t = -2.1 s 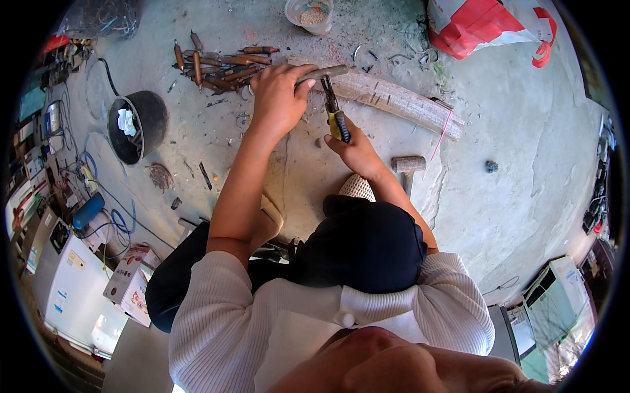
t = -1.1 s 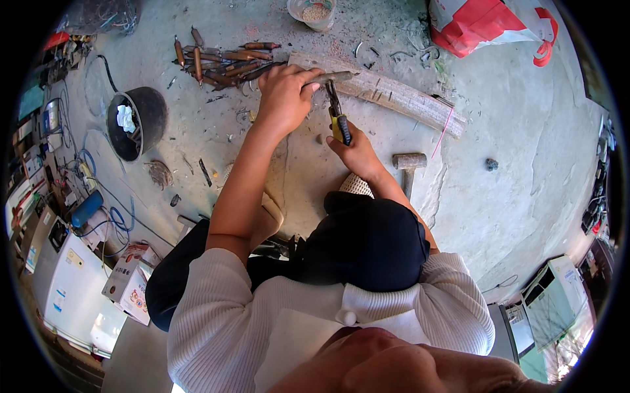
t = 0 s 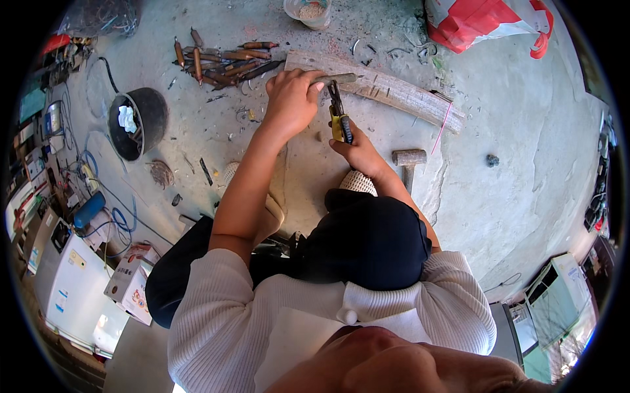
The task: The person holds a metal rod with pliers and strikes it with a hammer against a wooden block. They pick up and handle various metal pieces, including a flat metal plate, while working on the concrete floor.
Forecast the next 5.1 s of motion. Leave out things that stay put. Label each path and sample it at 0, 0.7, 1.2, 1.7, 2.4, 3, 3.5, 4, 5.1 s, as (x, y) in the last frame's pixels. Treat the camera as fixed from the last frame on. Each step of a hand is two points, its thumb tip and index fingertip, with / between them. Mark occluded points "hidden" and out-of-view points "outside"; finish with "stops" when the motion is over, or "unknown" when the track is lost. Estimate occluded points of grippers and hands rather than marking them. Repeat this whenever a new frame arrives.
yellow and black pliers: (338, 115) (338, 115) (351, 107) (352, 112) (351, 115) (352, 118) (354, 123) (360, 116) (346, 108)
tarnished gray metal tube: (332, 79) (332, 80) (350, 72) (352, 78) (348, 82) (349, 83) (357, 89) (377, 84) (344, 78)
left hand: (318, 85)/(320, 74) (322, 84)/(316, 68) (355, 161)/(352, 133) (361, 159)/(360, 140) (364, 166)/(356, 139) (359, 171)/(350, 143) (352, 176)/(347, 146) (352, 164)/(345, 128) (361, 152)/(350, 116)
right hand: (330, 141)/(333, 128) (330, 134)/(332, 126) (344, 112)/(339, 120) (341, 116)/(340, 123) (338, 130)/(340, 126) (341, 131)/(342, 127) (343, 132)/(344, 129) (349, 107)/(348, 110) (326, 115)/(330, 108)

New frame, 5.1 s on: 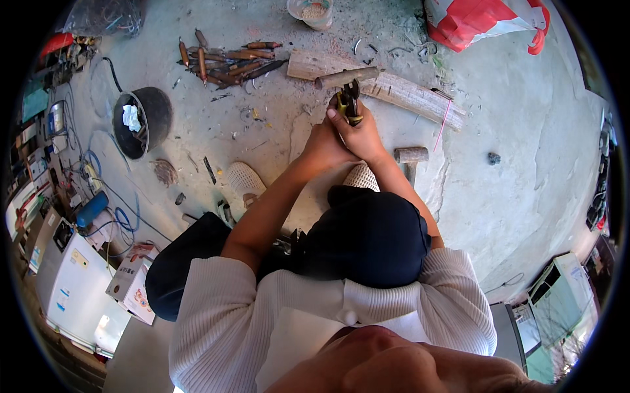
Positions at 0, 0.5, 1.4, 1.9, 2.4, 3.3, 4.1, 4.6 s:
yellow and black pliers: (349, 106) (334, 70) (325, 60) (332, 78) (337, 95) (340, 100) stops
tarnished gray metal tube: (348, 77) (326, 38) (320, 26) (326, 38) (325, 56) (329, 53) (333, 58) (336, 58)
left hand: (364, 150)/(353, 114) (356, 129)/(334, 83) (343, 118)/(323, 87) (349, 135)/(342, 102) (315, 60)/(308, 48) (321, 54)/(314, 49) (326, 63)/(321, 52) (327, 62)/(325, 53)
right hand: (330, 113)/(334, 105) (317, 81)/(323, 79) (307, 69)/(311, 77) (314, 84)/(320, 82) (321, 102)/(329, 98) (322, 105)/(327, 111) stops

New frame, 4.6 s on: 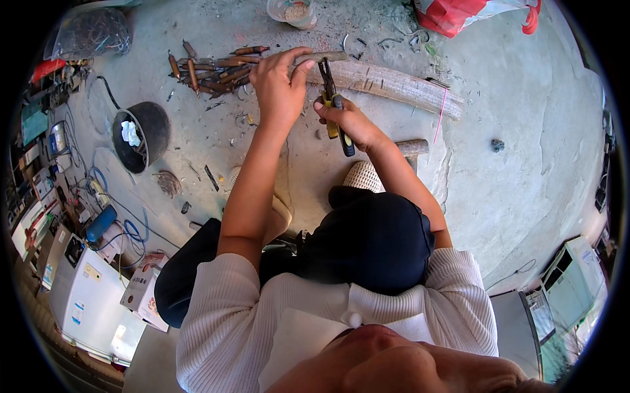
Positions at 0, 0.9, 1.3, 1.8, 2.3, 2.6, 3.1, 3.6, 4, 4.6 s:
yellow and black pliers: (333, 100) (333, 100) (334, 99) (343, 97) (346, 107) (342, 112) (344, 108) (345, 106) (344, 108) (328, 29)
tarnished gray metal tube: (320, 57) (319, 55) (321, 56) (336, 52) (339, 68) (334, 75) (340, 71) (336, 69) (324, 76) outside
left hand: (311, 62)/(308, 53) (311, 61)/(306, 52) (312, 62)/(307, 53) (334, 97)/(313, 73) (364, 158)/(365, 139) (360, 166)/(348, 140) (357, 164)/(341, 141) (359, 159)/(351, 152) (315, 87)/(301, 79) (280, 4)/(276, 6)
right hand: (314, 104)/(317, 111) (315, 106)/(318, 113) (316, 104)/(320, 112) (325, 96)/(328, 109) (329, 108)/(335, 119) (326, 122)/(329, 124) (328, 118)/(334, 129) (334, 112)/(342, 128) (336, 113)/(347, 122) (316, 43)/(330, 49)

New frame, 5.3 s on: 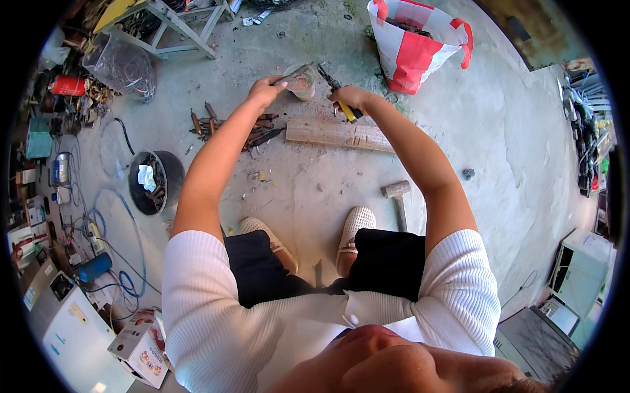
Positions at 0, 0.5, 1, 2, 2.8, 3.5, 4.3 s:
yellow and black pliers: (337, 91) (333, 85) (330, 83) (329, 70) (323, 73) (330, 80) (325, 71)
left hand: (288, 83)/(284, 78) (290, 82)/(287, 79) (289, 80)/(287, 81) (292, 76)/(284, 73) (298, 77)/(288, 71) (296, 66)/(287, 61) (298, 71)/(290, 63)
right hand: (326, 98)/(333, 103) (321, 91)/(329, 98) (320, 90)/(330, 98) (339, 82)/(345, 71) (331, 83)/(338, 67) (317, 82)/(330, 83) (337, 78)/(340, 70)

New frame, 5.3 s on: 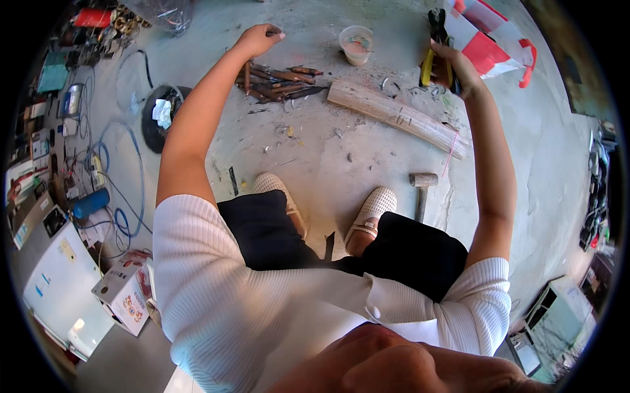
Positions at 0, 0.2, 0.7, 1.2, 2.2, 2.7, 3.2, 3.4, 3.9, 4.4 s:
yellow and black pliers: (439, 47) (429, 76) (381, 128) (369, 100) (379, 73) (365, 91) (359, 94) stops
tarnished gray metal tube: (273, 34) (244, 48) hidden hidden hidden hidden hidden hidden hidden hidden
shiny copper tube: (247, 76) (247, 76) (249, 70) (319, 69) (347, 92) (329, 57) (331, 60) (331, 61) (333, 62) (334, 64)
left hand: (281, 36)/(276, 30) (253, 52)/(245, 50) (256, 81)/(241, 80) (312, 81)/(322, 89) (341, 100)/(350, 108) (324, 67)/(326, 70) (324, 70)/(327, 71) (323, 71)/(327, 73) stops
right hand: (430, 39)/(425, 51) (418, 72)/(416, 83) (369, 128)/(371, 135) (362, 93)/(352, 106) (372, 65)/(357, 76) (359, 103)/(364, 111) (354, 111)/(357, 112) (352, 112)/(353, 110) (351, 116)/(352, 111) (352, 119)/(355, 115)

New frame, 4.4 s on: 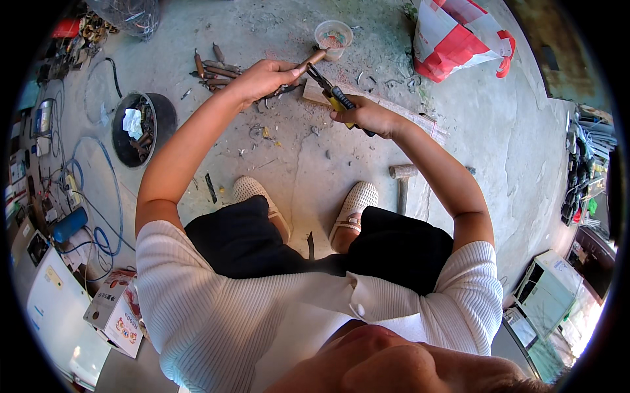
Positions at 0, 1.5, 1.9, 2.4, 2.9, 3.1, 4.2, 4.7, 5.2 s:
yellow and black pliers: (336, 94) (335, 82) (335, 74) (338, 69) (338, 62) (336, 61) (362, 49) (356, 50) (361, 56)
shiny copper tube: (309, 62) (325, 47) (323, 36) (329, 32) (331, 23) (327, 22) (339, 22) (330, 19) (331, 23)
left hand: (300, 72)/(302, 75) (358, 135)/(352, 117) (358, 127)/(349, 104) (358, 124)/(354, 109) (352, 114)/(347, 100) (353, 113)/(343, 95) (330, 31)/(324, 41) (323, 25)/(316, 35) (323, 26)/(322, 39)
right hand: (330, 117)/(331, 112) (325, 84)/(321, 99) (318, 86)/(320, 93) (325, 80)/(329, 83) (323, 72)/(327, 78) (320, 74)/(324, 76) (367, 64)/(371, 52) (354, 63)/(362, 54) (353, 69)/(357, 71)

